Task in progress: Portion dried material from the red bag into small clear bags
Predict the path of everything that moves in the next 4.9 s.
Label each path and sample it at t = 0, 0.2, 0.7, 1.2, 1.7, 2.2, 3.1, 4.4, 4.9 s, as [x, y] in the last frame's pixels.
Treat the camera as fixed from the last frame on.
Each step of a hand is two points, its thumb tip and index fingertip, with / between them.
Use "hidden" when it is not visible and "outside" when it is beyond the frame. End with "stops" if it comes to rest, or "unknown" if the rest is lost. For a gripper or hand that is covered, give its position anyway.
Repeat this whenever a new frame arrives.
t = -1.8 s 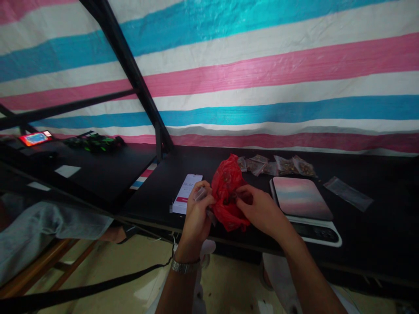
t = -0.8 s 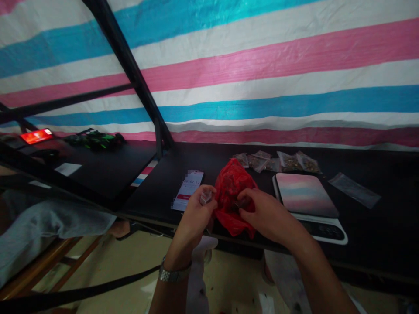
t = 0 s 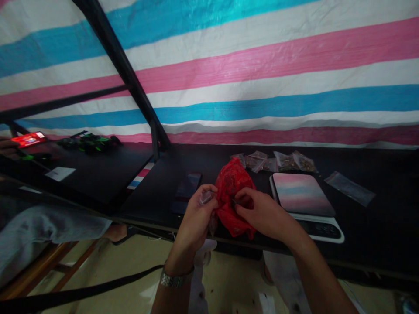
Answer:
small clear zip bag: [207, 201] [203, 200] [212, 200] [235, 195] [239, 195] [235, 196] [201, 194] [222, 202] [226, 190]
small clear scoop cup: [238, 202] [236, 199] [241, 189] [253, 189] [247, 180] [238, 180] [203, 178] [246, 189] [247, 191]
left hand: [222, 204]/[215, 192] [219, 203]/[212, 191] [227, 196]/[211, 181] [242, 194]/[239, 185] [244, 197]/[242, 183] [242, 198]/[238, 181] [206, 189]/[197, 182] [225, 202]/[223, 190] [229, 193]/[225, 178]
right hand: [238, 206]/[233, 203] [242, 199]/[238, 197] [245, 188]/[242, 187] [252, 190]/[249, 188] [250, 186]/[247, 174] [247, 186]/[239, 173] [206, 173]/[199, 174] [249, 193]/[244, 183] [255, 191]/[247, 182]

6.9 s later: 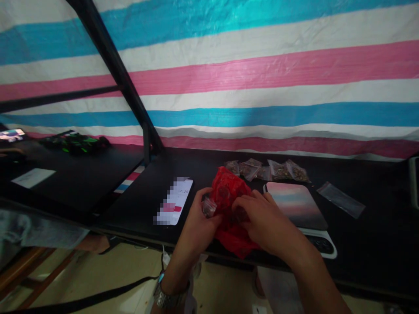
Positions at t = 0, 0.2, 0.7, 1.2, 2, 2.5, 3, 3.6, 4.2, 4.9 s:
small clear zip bag: [208, 207] [209, 206] [202, 201] [218, 205] [218, 207] [201, 212] [260, 220] [299, 219] [293, 224] [297, 209]
small clear scoop cup: [238, 213] [236, 212] [231, 205] [228, 198] [239, 188] [246, 198] hidden hidden hidden hidden
left hand: [225, 215]/[214, 190] [225, 216]/[215, 189] [221, 206]/[207, 184] [226, 206]/[221, 193] [227, 201]/[220, 195] [211, 203]/[199, 199] [282, 216]/[252, 180] [310, 203]/[302, 205] [283, 198]/[278, 199] [293, 191]/[290, 195]
right hand: [251, 221]/[234, 216] [247, 220]/[234, 216] [241, 212]/[230, 202] [231, 201]/[218, 196] [240, 195]/[233, 187] [243, 204]/[235, 197] [282, 206]/[272, 205] [318, 201]/[299, 195] [303, 207]/[288, 204] [309, 195]/[294, 193]

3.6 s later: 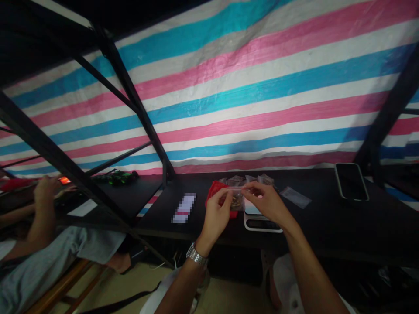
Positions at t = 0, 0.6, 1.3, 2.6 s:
red plastic bag: [219, 194] [219, 194] [219, 194] [219, 204]
left hand: [235, 190]/[238, 193] [229, 190]/[229, 192] [238, 188]/[238, 191] [196, 196]/[200, 187]
right hand: [241, 190]/[240, 190] [235, 193]/[234, 194] [242, 189]/[242, 190] [240, 203]/[233, 208]

